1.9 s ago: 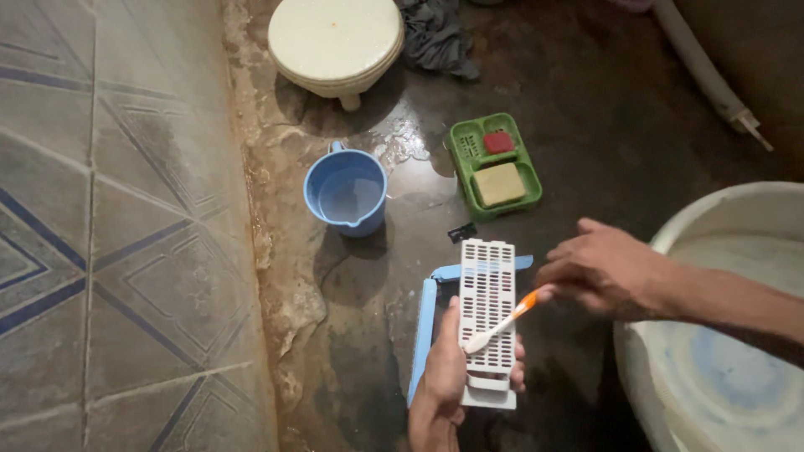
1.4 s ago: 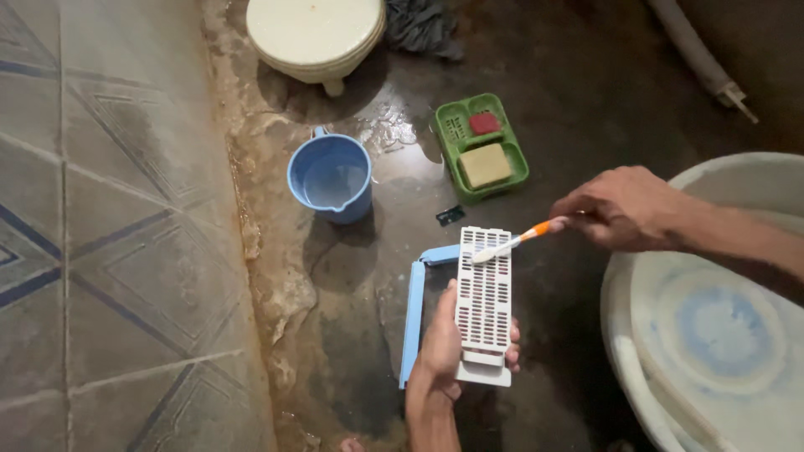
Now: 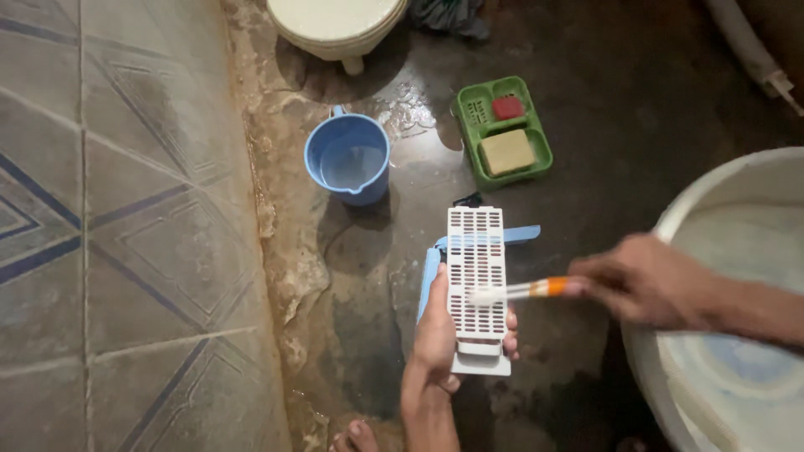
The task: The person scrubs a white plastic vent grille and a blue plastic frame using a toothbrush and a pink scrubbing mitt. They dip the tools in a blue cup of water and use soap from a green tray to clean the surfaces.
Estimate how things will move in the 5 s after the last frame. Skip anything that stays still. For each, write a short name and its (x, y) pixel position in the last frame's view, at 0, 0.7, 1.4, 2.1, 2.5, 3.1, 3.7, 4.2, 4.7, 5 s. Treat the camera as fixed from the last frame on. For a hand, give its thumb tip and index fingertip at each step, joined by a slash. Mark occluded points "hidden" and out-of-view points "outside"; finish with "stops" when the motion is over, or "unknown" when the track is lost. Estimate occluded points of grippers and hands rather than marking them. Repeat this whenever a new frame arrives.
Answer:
white plastic vent grille: (477, 289) (468, 283) (445, 268) (421, 279) (428, 269) (460, 280) (487, 294) (471, 288) (463, 281) (471, 282)
orange and white toothbrush: (550, 286) (557, 278) (533, 319) (575, 270) (550, 285) (518, 297) (556, 217) (536, 277) (551, 273) (528, 285)
left hand: (440, 266)/(504, 291) (428, 260)/(492, 276) (404, 256)/(472, 232) (403, 262)/(443, 262) (429, 255)/(444, 262) (421, 261)/(481, 266) (451, 263)/(506, 282) (431, 260)/(492, 273) (419, 260)/(485, 269) (418, 261)/(494, 272)
right hand: (577, 280)/(566, 267) (577, 280)/(587, 282) (568, 322)/(573, 313) (587, 280)/(611, 284) (565, 293)/(582, 304) (550, 290)/(541, 272) (573, 223)/(573, 214) (556, 279)/(569, 269) (568, 274)/(574, 262) (551, 286)/(555, 272)

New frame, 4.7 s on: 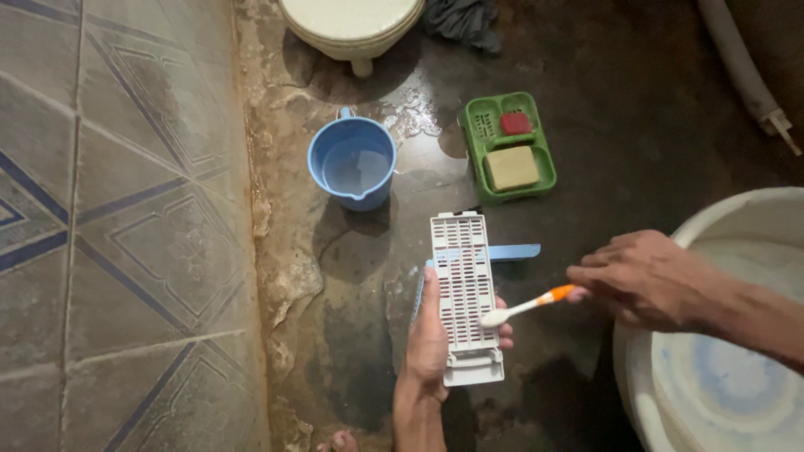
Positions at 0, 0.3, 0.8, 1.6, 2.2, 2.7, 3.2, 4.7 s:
orange and white toothbrush: (555, 295) (532, 306) (529, 304) (530, 268) (541, 257) (561, 240) (565, 240) (541, 283)
left hand: (423, 273)/(489, 287) (421, 274)/(498, 291) (407, 279)/(501, 301) (410, 275)/(497, 295) (415, 275)/(502, 298) (428, 273)/(496, 292) (421, 269)/(480, 270) (425, 274)/(480, 274)
right hand: (573, 298)/(579, 286) (556, 309)/(559, 295) (553, 302)/(549, 281) (557, 280)/(550, 262) (561, 262)/(566, 250) (589, 251)/(589, 242) (580, 253)/(596, 246) (559, 293)/(574, 293)

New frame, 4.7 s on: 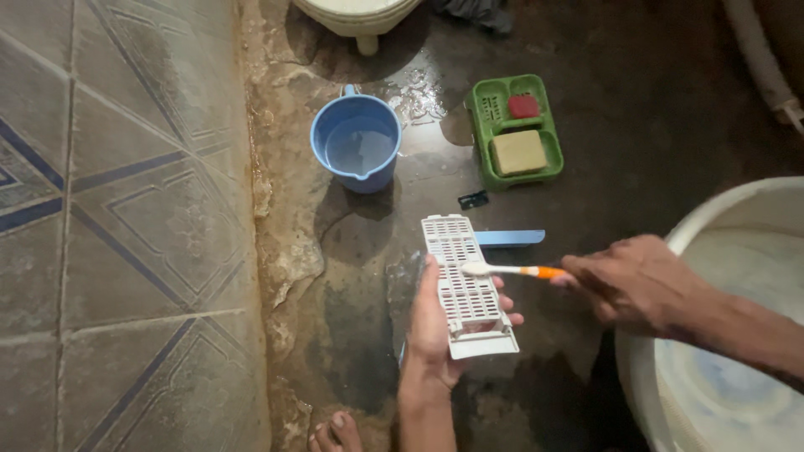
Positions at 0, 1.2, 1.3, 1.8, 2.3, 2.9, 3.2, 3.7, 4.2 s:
orange and white toothbrush: (544, 272) (556, 280) (563, 273) (572, 271) (573, 274) (569, 280) (566, 278) (572, 265) (552, 263)
left hand: (426, 261)/(482, 262) (418, 260)/(476, 265) (417, 260)/(475, 265) (417, 257)/(478, 268) (420, 255)/(485, 272) (423, 257)/(489, 276) (424, 258)/(488, 277) (422, 257)/(482, 269) (444, 257)/(501, 255)
right hand: (562, 283)/(577, 283) (593, 292)/(591, 276) (592, 289)/(590, 272) (603, 283)/(599, 266) (606, 282)/(608, 273) (601, 286)/(603, 277) (596, 291)/(599, 276) (603, 272)/(592, 247) (586, 279)/(587, 265)

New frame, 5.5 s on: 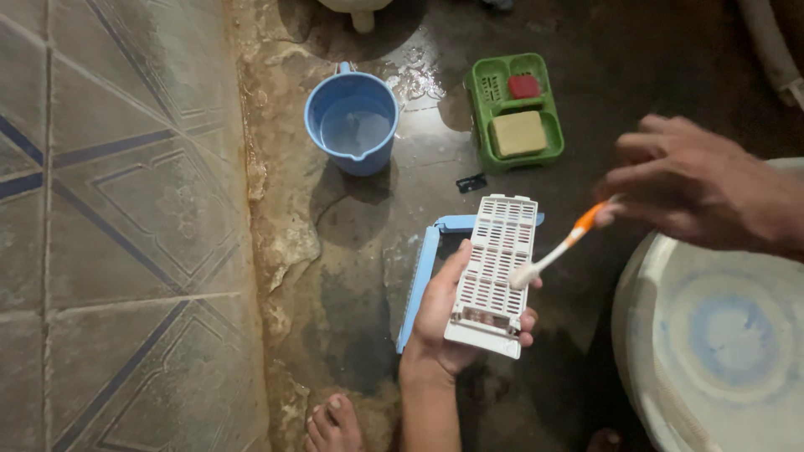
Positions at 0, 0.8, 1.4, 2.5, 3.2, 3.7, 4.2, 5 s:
white plastic vent grille: (495, 272) (491, 272) (479, 261) (487, 259) (514, 246) (459, 226) (433, 229) (432, 221)
orange and white toothbrush: (585, 222) (571, 222) (572, 187) (540, 224) (565, 149) (483, 180) (452, 175) (452, 175)
left hand: (464, 241)/(521, 247) (461, 241)/(517, 255) (446, 239)/(502, 259) (453, 243)/(501, 257) (512, 249)/(523, 242) (458, 231)/(466, 230) (429, 235)/(437, 233) (423, 245)/(423, 242)
right hand: (604, 226)/(595, 206) (599, 225)/(603, 199) (588, 191)/(595, 174) (562, 226)/(556, 210) (595, 157)/(591, 160) (481, 185)/(486, 190) (573, 72)/(580, 59) (615, 55)/(642, 59)

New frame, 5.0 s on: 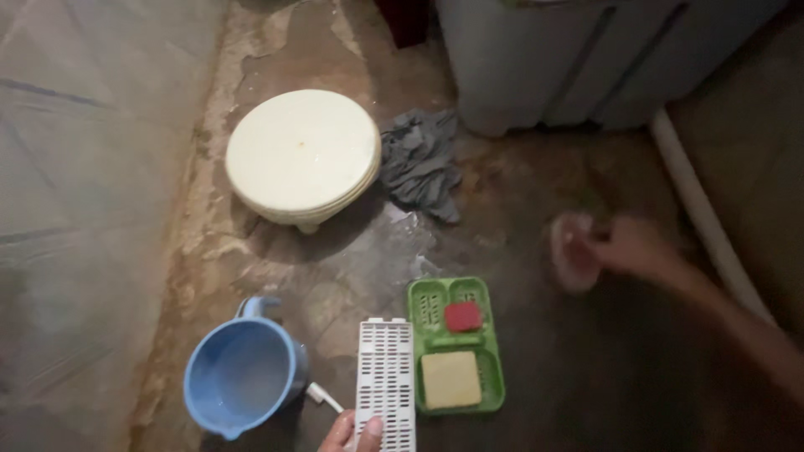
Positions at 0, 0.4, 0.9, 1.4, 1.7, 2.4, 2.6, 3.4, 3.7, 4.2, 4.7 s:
white plastic vent grille: (386, 392) (382, 394) (381, 412) outside outside outside outside outside outside (312, 451) outside
pink scrubbing brush: (574, 251) (535, 310) (521, 360) outside outside (247, 411) (164, 408) outside outside outside outside
left hand: (371, 425)/(373, 416) (381, 412)/(386, 407) (383, 420)/(378, 388) outside/(328, 417) outside outside/(267, 451) outside/(273, 446) outside outside outside/(342, 437) outside
right hand: (577, 242)/(605, 243) (526, 341)/(541, 273) (539, 341)/(579, 309) outside/(502, 410) outside/(407, 439) (283, 409)/(308, 334) (287, 353)/(305, 331) outside/(309, 386) outside outside outside/(325, 432)

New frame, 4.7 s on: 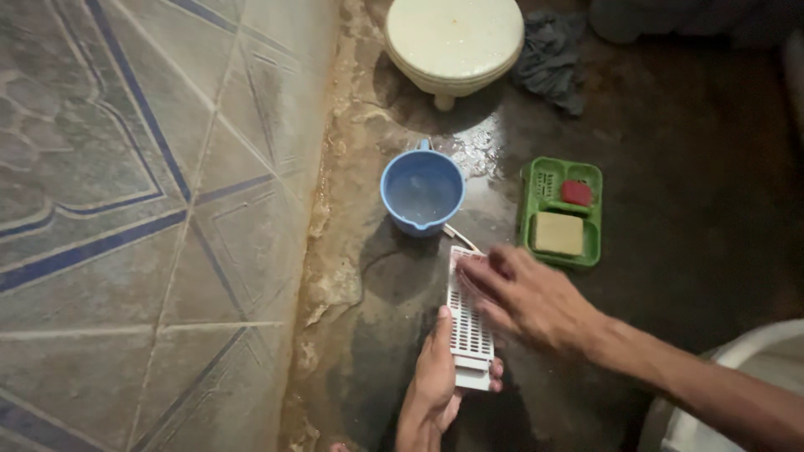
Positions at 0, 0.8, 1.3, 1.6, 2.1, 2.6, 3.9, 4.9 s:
white plastic vent grille: (470, 321) (466, 317) (448, 309) (449, 307) (445, 304) (439, 305) (461, 300) (454, 299)
pink scrubbing brush: (477, 281) (516, 233) (563, 222) (540, 234) (550, 216) hidden (559, 223) (552, 227)
left hand: (439, 312)/(481, 321) (438, 312)/(477, 327) (440, 305)/(463, 316) (442, 304)/(465, 314) (437, 305)/(460, 313) (433, 304)/(454, 314) (439, 297)/(478, 306) (433, 297)/(471, 305)
right hand: (483, 305)/(461, 260) (509, 251)/(500, 204) (558, 243)/(568, 196) (537, 258)/(545, 210) (565, 174)/(532, 183) (415, 198)/(430, 194) (552, 246)/(560, 201) (546, 247)/(552, 204)

